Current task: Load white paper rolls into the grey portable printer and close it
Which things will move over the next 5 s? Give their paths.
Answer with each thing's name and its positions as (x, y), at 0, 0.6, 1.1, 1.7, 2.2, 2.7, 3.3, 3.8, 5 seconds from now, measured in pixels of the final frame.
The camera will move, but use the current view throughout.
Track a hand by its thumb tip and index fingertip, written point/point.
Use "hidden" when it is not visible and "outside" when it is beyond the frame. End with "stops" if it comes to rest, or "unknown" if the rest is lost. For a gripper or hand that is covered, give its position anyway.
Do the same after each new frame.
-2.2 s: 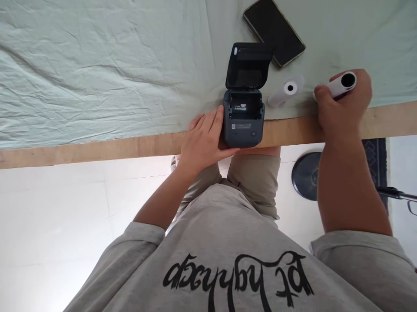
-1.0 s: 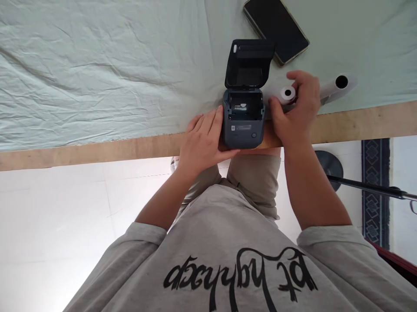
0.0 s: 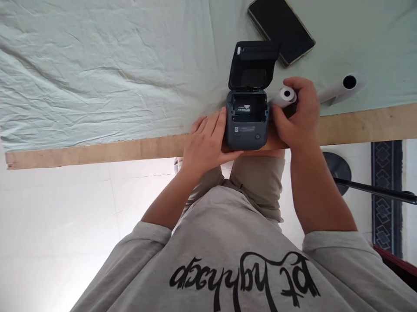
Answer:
white paper roll with narrow core: (281, 97) (293, 92) (250, 104) (249, 115) (249, 116) (250, 118) (252, 129) stops
left hand: (242, 150)/(227, 111) (242, 151)/(226, 110) (241, 151)/(226, 110) (241, 119)/(231, 95) (247, 131)/(231, 83) (251, 134)/(232, 81) (241, 107)/(239, 87) (244, 107)/(239, 87) (246, 110)/(240, 86)
right hand: (273, 110)/(278, 88) (283, 107)/(298, 77) (256, 109)/(250, 105) (254, 134)/(246, 128) (271, 99)/(290, 64) (299, 66)/(297, 53) (246, 115)/(246, 90) (245, 118)/(251, 80) (269, 99)/(259, 89)

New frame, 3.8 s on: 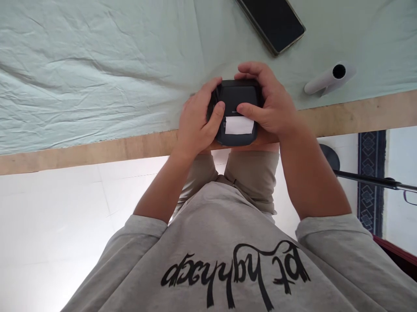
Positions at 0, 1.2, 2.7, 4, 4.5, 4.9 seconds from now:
grey portable printer: (237, 113) (238, 111) (235, 107) stops
left hand: (230, 102)/(226, 80) (233, 104)/(227, 78) (227, 104)/(229, 77) (224, 103)/(219, 81) (238, 149)/(219, 97) (238, 148)/(221, 93)
right hand: (234, 113)/(238, 71) (257, 92)/(247, 82) (256, 91)/(243, 80) (250, 94)/(242, 82) (254, 89)/(243, 80) (256, 95)/(248, 72)

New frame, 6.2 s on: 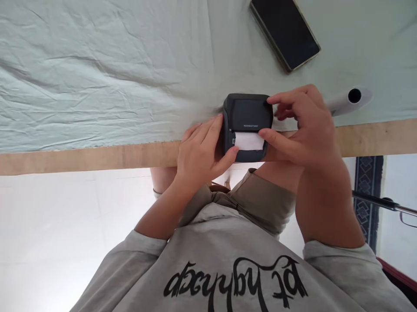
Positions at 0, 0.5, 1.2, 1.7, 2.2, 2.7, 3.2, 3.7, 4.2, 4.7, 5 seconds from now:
white paper roll with narrow core: (249, 140) (246, 126) (286, 107) (310, 106) (299, 100) stops
white paper roll with wide core: (345, 101) (345, 101) (345, 101) (345, 101) (345, 101) (341, 102) (345, 101) (345, 101) (343, 100) (360, 99) (262, 105)
left hand: (237, 147)/(225, 117) (238, 149)/(226, 117) (228, 154)/(226, 118) (231, 151)/(229, 115) (232, 150)/(229, 116) (232, 147)/(229, 115) stops
right hand: (259, 132)/(263, 109) (260, 113)/(260, 110) (285, 116)/(281, 91) (281, 113)/(288, 104) (326, 112)/(378, 78) (314, 111)/(361, 80) (331, 112)/(359, 95) (334, 114)/(360, 94) (320, 114)/(357, 90) (326, 107)/(362, 86) (257, 120)/(253, 93)

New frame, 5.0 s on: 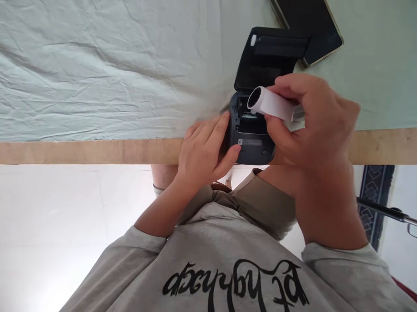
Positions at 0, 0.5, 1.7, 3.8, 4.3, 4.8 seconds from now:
grey portable printer: (251, 127) (250, 127) (256, 124) (252, 139) (254, 139) (260, 126)
white paper roll with wide core: (274, 104) (261, 108) (258, 126) (252, 145) (256, 145) (258, 143)
right hand: (266, 120)/(265, 90) (259, 114)/(261, 113) (265, 153)/(256, 147) unknown

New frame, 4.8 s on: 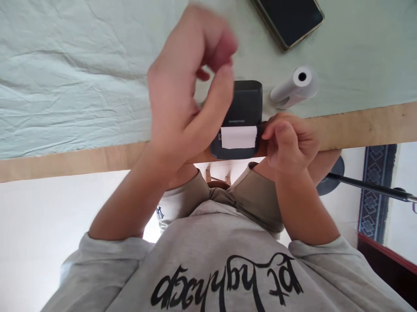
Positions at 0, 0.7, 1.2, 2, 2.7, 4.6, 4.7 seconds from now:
grey portable printer: (238, 120) (235, 119) (235, 119) (235, 119) (236, 119) (226, 123) (227, 123)
white paper roll with wide core: (238, 137) (239, 137) (239, 136) (239, 137) (239, 137) (381, 78) (382, 83)
right hand: (278, 124)/(259, 143) (260, 125)/(259, 130) (259, 111)/(261, 132) (262, 129)/(261, 129) (261, 129)/(261, 130) (365, 79)/(358, 78) (349, 83)/(356, 87)

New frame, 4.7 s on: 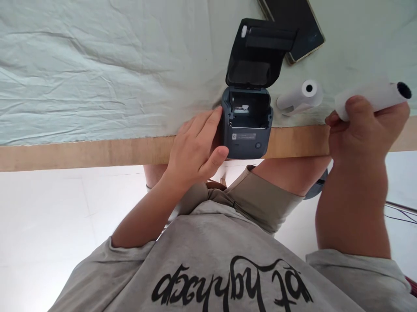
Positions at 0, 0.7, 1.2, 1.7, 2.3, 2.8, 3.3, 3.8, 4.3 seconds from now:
grey portable printer: (247, 122) (250, 121) (248, 121) (248, 121) (249, 121) (260, 118) stops
white paper roll with narrow core: (298, 96) (298, 96) (298, 92) (294, 106) (299, 109) (261, 161) (244, 154) (249, 160) (263, 167)
white paper roll with wide core: (373, 99) (351, 95) stops
left hand: (229, 155)/(230, 110) (237, 153)/(231, 109) (240, 159)/(231, 110) (241, 158)/(230, 108) (238, 154)/(230, 111) unknown
right hand: (345, 97)/(350, 101) (348, 112)/(372, 68) (293, 113)/(308, 67) (287, 122)/(291, 89) (283, 123)/(317, 81) (258, 173)/(265, 176) (257, 162)/(260, 172) (248, 161)/(252, 174) (253, 174)/(267, 170)

